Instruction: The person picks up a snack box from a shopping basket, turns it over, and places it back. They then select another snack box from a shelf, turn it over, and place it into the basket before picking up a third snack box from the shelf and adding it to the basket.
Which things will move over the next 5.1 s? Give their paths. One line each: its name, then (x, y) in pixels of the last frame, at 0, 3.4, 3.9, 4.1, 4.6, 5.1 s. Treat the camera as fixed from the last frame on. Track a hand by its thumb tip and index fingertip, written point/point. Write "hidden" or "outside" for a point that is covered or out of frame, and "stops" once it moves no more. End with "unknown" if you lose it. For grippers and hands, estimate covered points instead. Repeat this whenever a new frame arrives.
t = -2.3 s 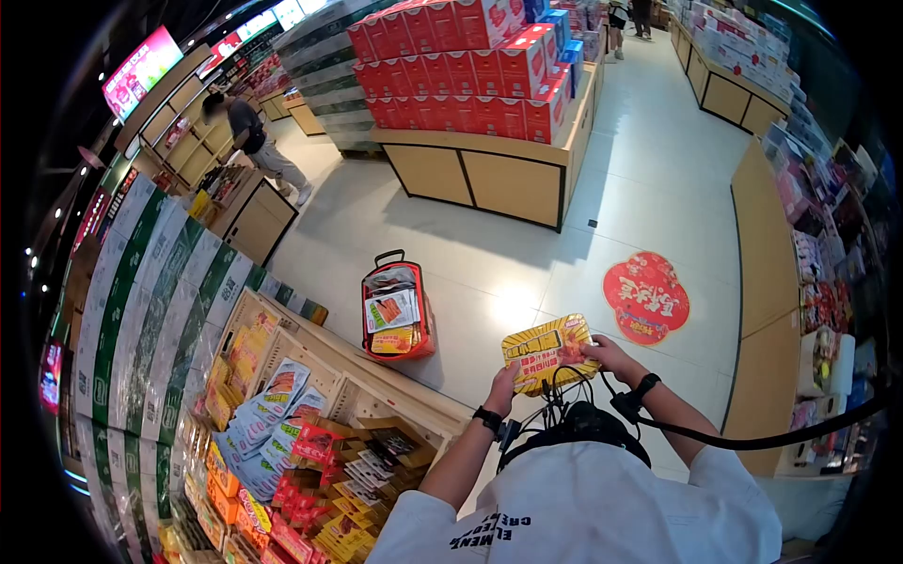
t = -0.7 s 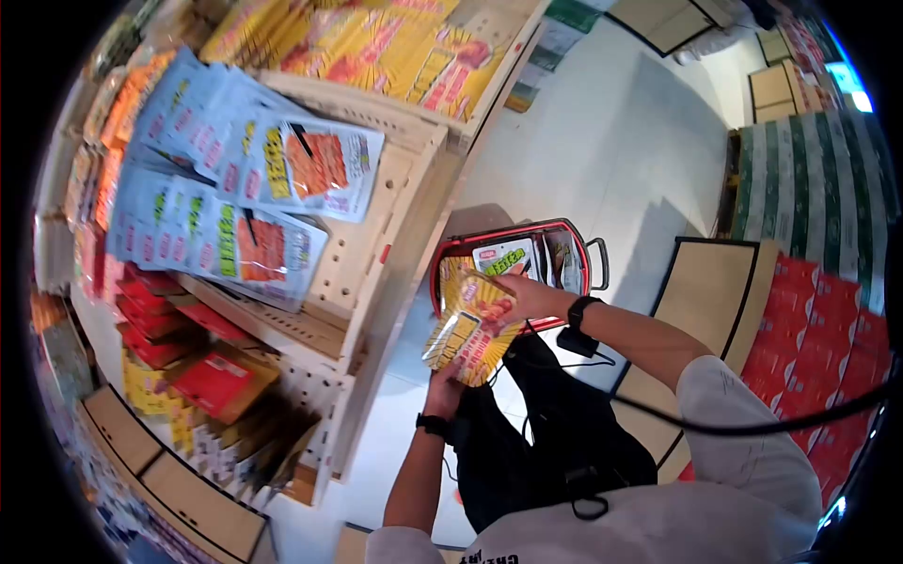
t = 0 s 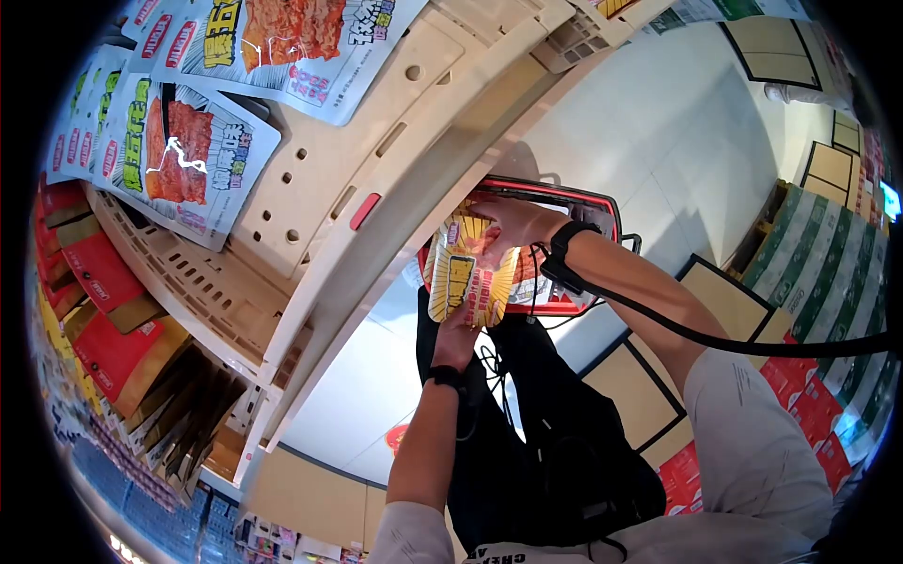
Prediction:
yellow snack box: (470, 268) (447, 306) stops
left hand: (465, 303)/(465, 287) (163, 451)/(171, 441) (74, 388)/(81, 372) (58, 369)/(64, 353) unknown
right hand: (491, 251)/(472, 211) (210, 415)/(215, 414) (82, 401)/(85, 387) (51, 370)/(52, 353) unknown

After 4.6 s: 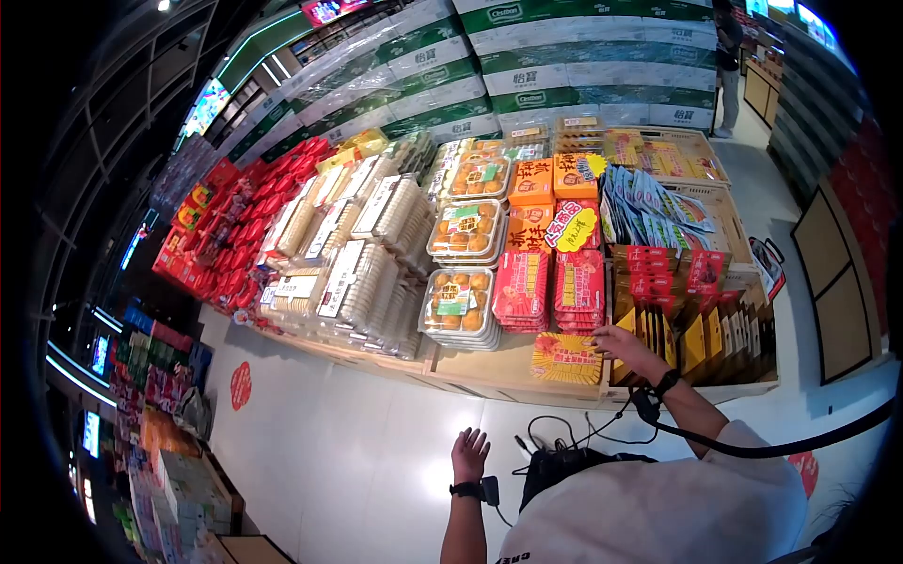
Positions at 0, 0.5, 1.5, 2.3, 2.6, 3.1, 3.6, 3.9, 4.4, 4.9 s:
red snack box: (521, 285) (521, 285) (518, 274) (574, 357) (655, 428) (757, 508) (804, 510) (834, 477) (867, 368) (861, 284)
left hand: (459, 430)/(468, 424) (483, 312)/(479, 306) (504, 283)/(496, 280) (561, 352)/(557, 343) (641, 417)/(644, 400) (753, 494)/(757, 480) (805, 495)/(804, 492) (836, 463)/(833, 461) (865, 360)/(862, 361) (857, 281)/(852, 279)
right hand: (599, 337)/(593, 332) (571, 302)/(572, 300) (540, 284)/(544, 270) (596, 389)/(612, 360) (658, 471)/(685, 443) (743, 541)/(766, 522) (785, 544)/(796, 534) (823, 505)/(826, 499) (865, 393)/(863, 389) (869, 303)/(863, 301)

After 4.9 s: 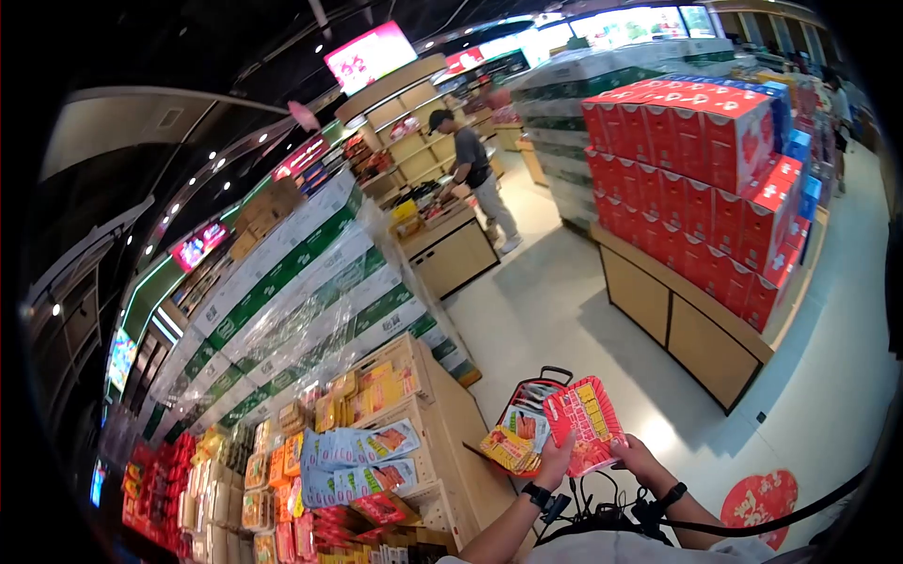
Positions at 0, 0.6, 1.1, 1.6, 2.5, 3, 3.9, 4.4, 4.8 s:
red snack box: (584, 424) (493, 386) (460, 396) (471, 399) (495, 399) (510, 409) (520, 417) stops
left hand: (570, 429)/(570, 425) (486, 392)/(489, 390) (453, 402)/(453, 399) (462, 409)/(465, 409) (496, 410)/(494, 412) (511, 422)/(510, 426) (526, 423)/(517, 433) (532, 425)/(528, 432) (521, 444)/(521, 449)
right hand: (610, 442)/(606, 438) (517, 388)/(518, 389) (481, 390)/(481, 394) (488, 389)/(487, 389) (511, 388)/(512, 391) (521, 400)/(523, 403) (535, 410)/(536, 410) (538, 414)/(545, 407) (541, 405)/(544, 401)

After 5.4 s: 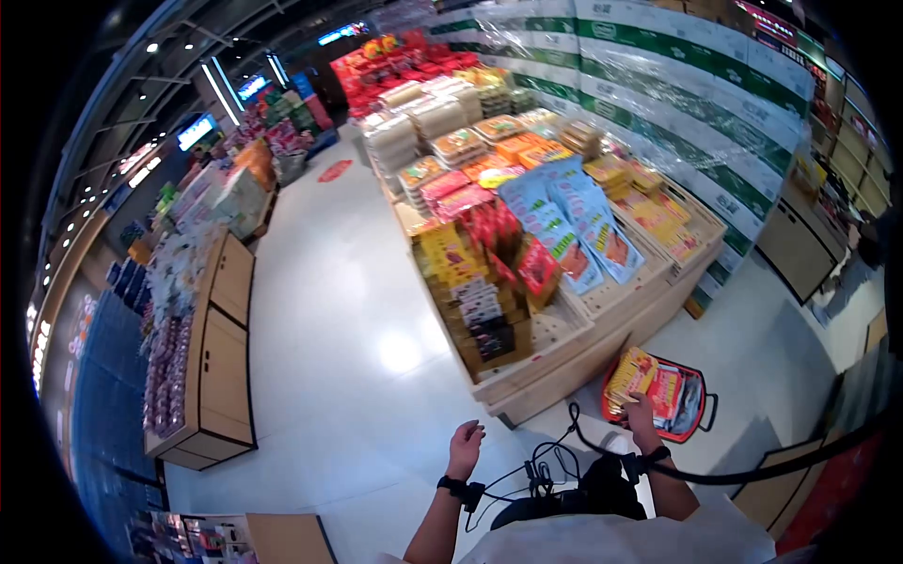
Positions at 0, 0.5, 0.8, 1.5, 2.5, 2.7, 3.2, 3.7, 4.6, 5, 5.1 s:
red snack box: (463, 202) (463, 202) (463, 202) (463, 202) (463, 202) (463, 202) (463, 202) (462, 199) (464, 210) (444, 195) (438, 194)
left hand: (479, 428)/(478, 418) (388, 462)/(387, 456) (344, 455)/(343, 450) (309, 348)/(312, 346) (333, 233)/(342, 232) (343, 215)/(352, 214) (376, 193)/(384, 194) (428, 184)/(439, 185) (447, 192)/(455, 194) (422, 178)/(430, 176) (414, 178)/(423, 175)
right hand: (623, 400)/(628, 392) (497, 380)/(493, 374) (430, 365)/(428, 363) (399, 309)/(401, 308) (396, 254)/(405, 254) (399, 234)/(407, 235) (419, 210)/(429, 211) (448, 204)/(454, 204) (442, 206)/(449, 215) (419, 198)/(431, 200) (410, 200)/(424, 201)

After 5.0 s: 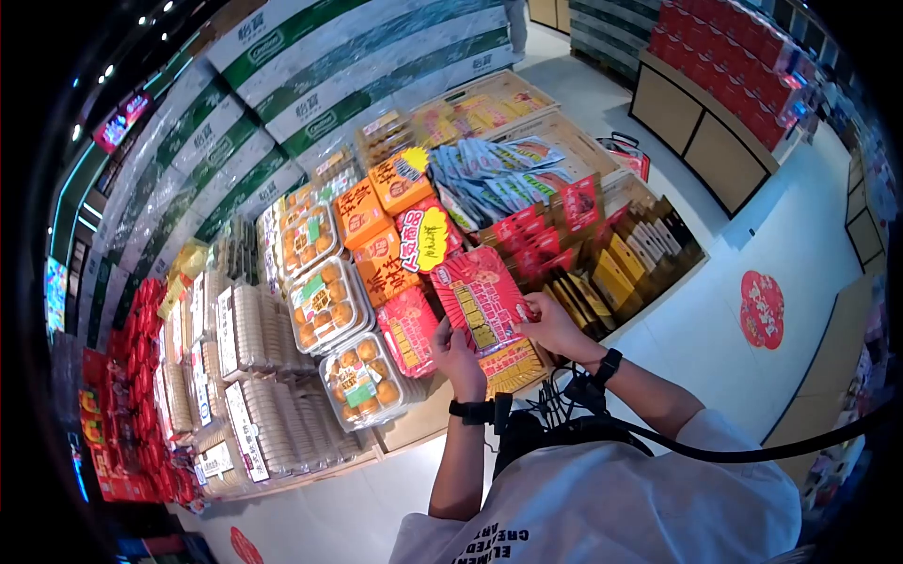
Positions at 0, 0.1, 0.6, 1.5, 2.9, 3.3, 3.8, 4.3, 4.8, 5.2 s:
red snack box: (483, 299) (504, 295) (703, 278) (781, 234) (725, 122) (690, 104) (642, 121) (625, 142) (617, 159) (619, 159)
left hand: (458, 326)/(449, 314) (481, 326)/(470, 312) (689, 302)/(684, 278) (776, 225)/(772, 219) (704, 116)/(705, 119) (669, 103)/(663, 105) (627, 128)/(617, 129) (616, 157)/(605, 157) (614, 159)/(601, 157) (646, 182)/(636, 182)
right hand: (517, 323)/(522, 302) (546, 322)/(550, 295) (744, 324)/(742, 298) (797, 248)/(791, 249) (740, 118)/(732, 123) (705, 105)/(696, 111) (654, 125)/(650, 130) (637, 148)/(634, 153) (637, 174)/(633, 176) (662, 164)/(664, 171)

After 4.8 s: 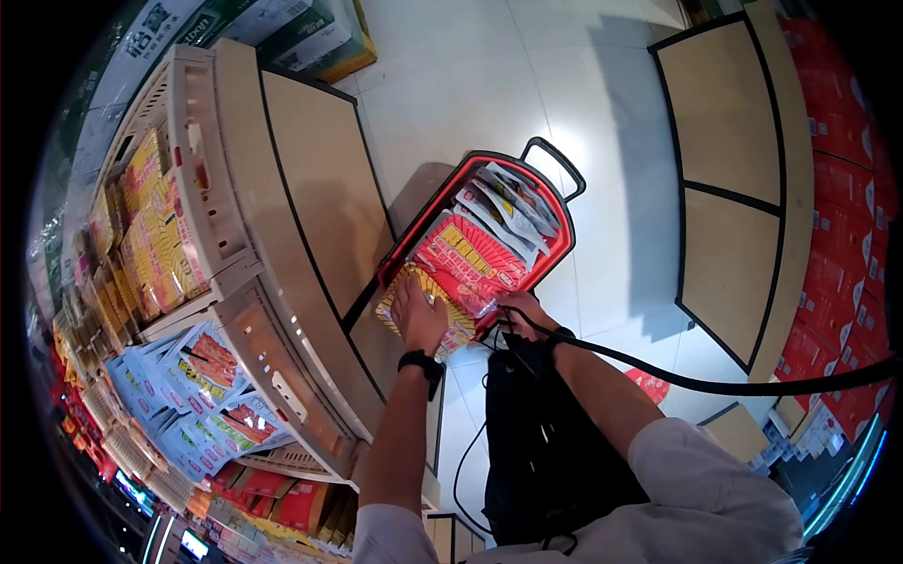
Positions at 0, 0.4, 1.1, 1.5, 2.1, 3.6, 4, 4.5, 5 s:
red snack box: (196, 470) (196, 470) (196, 470) (196, 470) (196, 470) (196, 470) (196, 470) (194, 469) (202, 490)
left hand: (437, 297)/(413, 272) (449, 403)/(432, 391) outside/(424, 559) outside outside (264, 559)/(257, 553) (220, 520)/(212, 511) (202, 486)/(192, 478) (210, 499)/(208, 491)
right hand: (496, 304)/(493, 294) (563, 320)/(571, 312) outside/(457, 559) outside outside (239, 541)/(237, 532) (209, 504)/(210, 500) (205, 474)/(209, 470) (215, 506)/(218, 501)

